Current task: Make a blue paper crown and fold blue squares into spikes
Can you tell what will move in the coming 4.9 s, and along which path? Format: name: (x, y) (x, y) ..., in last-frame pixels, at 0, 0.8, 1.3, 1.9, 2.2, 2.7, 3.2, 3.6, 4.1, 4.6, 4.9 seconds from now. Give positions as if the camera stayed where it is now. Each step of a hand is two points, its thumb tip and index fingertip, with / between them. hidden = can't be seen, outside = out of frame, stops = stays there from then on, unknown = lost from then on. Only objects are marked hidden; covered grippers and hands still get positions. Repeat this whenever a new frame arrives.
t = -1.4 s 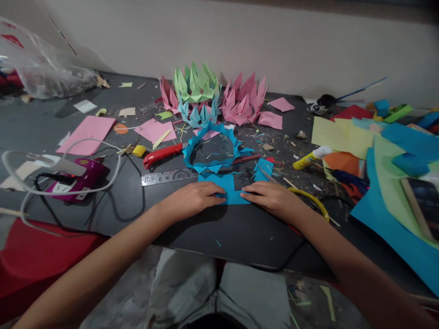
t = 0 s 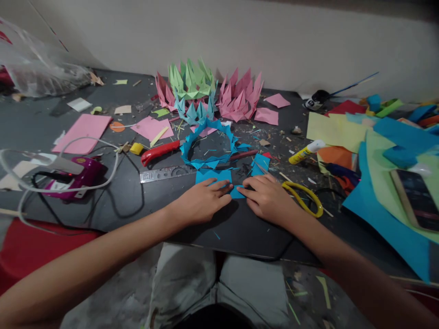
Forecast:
small blue paper square: (236, 192) (231, 192) (238, 184) (239, 202) stops
left hand: (220, 203)/(226, 202) (227, 204)/(219, 191) (228, 184)/(228, 185) (229, 186)/(224, 190) (228, 190)/(223, 190) (229, 198)/(229, 194) (229, 199)/(230, 196) (230, 199)/(229, 197) (230, 201)/(229, 198) (237, 214)/(236, 196) (235, 221)/(234, 197)
right hand: (245, 195)/(237, 191) (240, 194)/(243, 187) (240, 190)/(250, 195) (245, 188)/(252, 200) (242, 192)/(242, 194) (245, 199)/(236, 194) (244, 199)/(236, 194) (245, 200)/(236, 195) (243, 198)/(235, 195) (244, 199)/(239, 193) (239, 194)/(231, 185)

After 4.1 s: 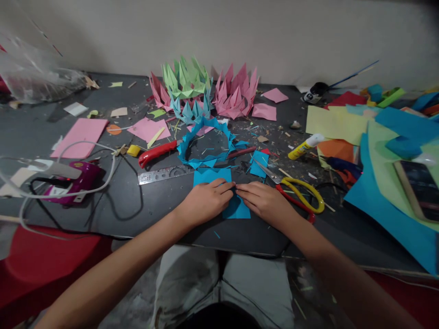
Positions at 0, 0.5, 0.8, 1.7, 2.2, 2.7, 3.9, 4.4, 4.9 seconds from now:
small blue paper square: (237, 205) (240, 203) (238, 204) (234, 213) (235, 188) (233, 197) (235, 201) stops
left hand: (229, 199)/(228, 197) (236, 212)/(235, 194) (235, 220)/(233, 195) (222, 210)/(215, 201) (219, 195)/(215, 190) (222, 189)/(220, 196) (228, 196)/(229, 194) (228, 199)/(229, 196) (227, 200)/(229, 197)
right hand: (242, 196)/(234, 193) (243, 197)/(238, 191) (238, 192)/(230, 184) (233, 201)/(233, 195) (244, 196)/(253, 186) (240, 189)/(244, 192) (242, 196)/(234, 193) stops

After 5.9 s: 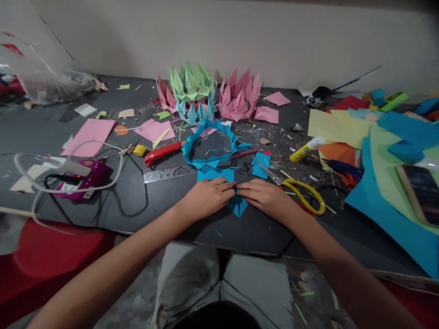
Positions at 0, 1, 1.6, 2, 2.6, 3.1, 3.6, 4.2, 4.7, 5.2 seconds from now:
left hand: (230, 198)/(230, 195) (224, 213)/(231, 198) (234, 190)/(242, 184) (232, 197)/(236, 190) (226, 193)/(231, 190) (223, 192)/(229, 195) (222, 194)/(228, 195) (229, 210)/(230, 198) (240, 221)/(232, 197) (230, 209)/(230, 197)
right hand: (243, 196)/(237, 195) (236, 189)/(231, 189) (243, 210)/(243, 197) (249, 199)/(242, 188) (238, 190)/(233, 184) (237, 194)/(231, 193) (239, 196)/(232, 195) (238, 196)/(232, 195) (243, 196)/(237, 193) (250, 193)/(246, 190)

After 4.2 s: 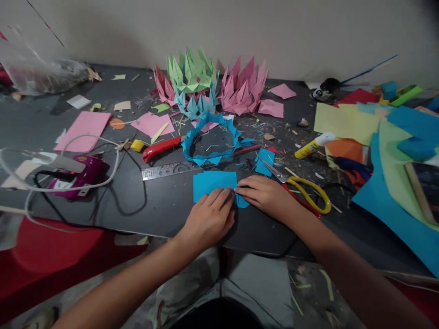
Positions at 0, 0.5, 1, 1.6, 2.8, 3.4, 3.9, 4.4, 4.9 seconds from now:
small blue paper square: (240, 198) (240, 197) (244, 196) (243, 188) (240, 189) (239, 190) (241, 190) (244, 188) (246, 189)
left hand: (232, 209)/(232, 196) (243, 220)/(234, 195) (232, 208)/(232, 195) (234, 196)/(235, 195) (233, 200)/(232, 200) (231, 207)/(231, 200) (236, 217)/(236, 199) (243, 226)/(238, 200) (240, 215)/(238, 201)
right hand: (241, 194)/(233, 193) (246, 194)/(239, 190) (253, 191)/(249, 188) (248, 202)/(240, 201) (243, 190)/(245, 194) (242, 190)/(246, 195) (243, 189)/(246, 194) (244, 192)/(249, 187) (255, 192)/(252, 185)

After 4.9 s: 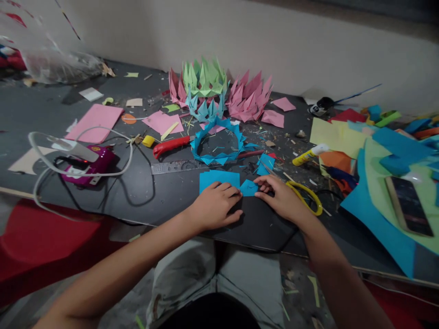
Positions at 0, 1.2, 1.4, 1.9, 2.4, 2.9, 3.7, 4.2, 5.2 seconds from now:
small blue paper square: (248, 188) (243, 191) (241, 191) (235, 188) (235, 187) (236, 190) (239, 192) (240, 192) (244, 184)
left hand: (243, 212)/(240, 200) (242, 192)/(242, 186) (237, 190)/(236, 187) (227, 186)/(231, 188) (226, 186)/(228, 188) (227, 198)/(227, 193) (232, 204)/(235, 191) (232, 200)/(236, 192) (238, 193)/(239, 189)
right hand: (256, 192)/(254, 185) (246, 185)/(242, 184) (242, 187)/(238, 186) (241, 187)/(235, 186) (243, 192)/(235, 191) (243, 191)/(235, 191) (246, 194)/(235, 188) (249, 193)/(243, 187) (250, 190)/(246, 194)

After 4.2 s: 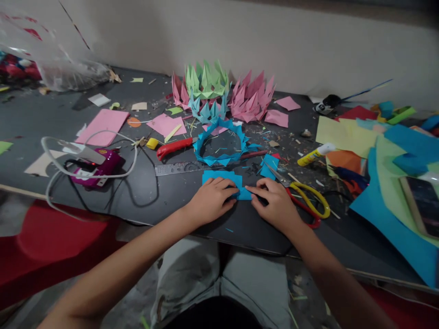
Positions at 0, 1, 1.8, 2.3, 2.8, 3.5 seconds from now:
small blue paper square: (244, 193) (248, 184) (245, 185) stops
left hand: (235, 201)/(239, 193) (241, 194)/(242, 190) (241, 203)/(238, 204) (241, 206)/(243, 197) (243, 206)/(240, 198) (231, 190)/(232, 177)
right hand: (253, 194)/(246, 188) (254, 191)/(250, 195) (247, 187)/(249, 190) (247, 186)/(248, 189) (247, 187)/(252, 187) (253, 187)/(248, 188)

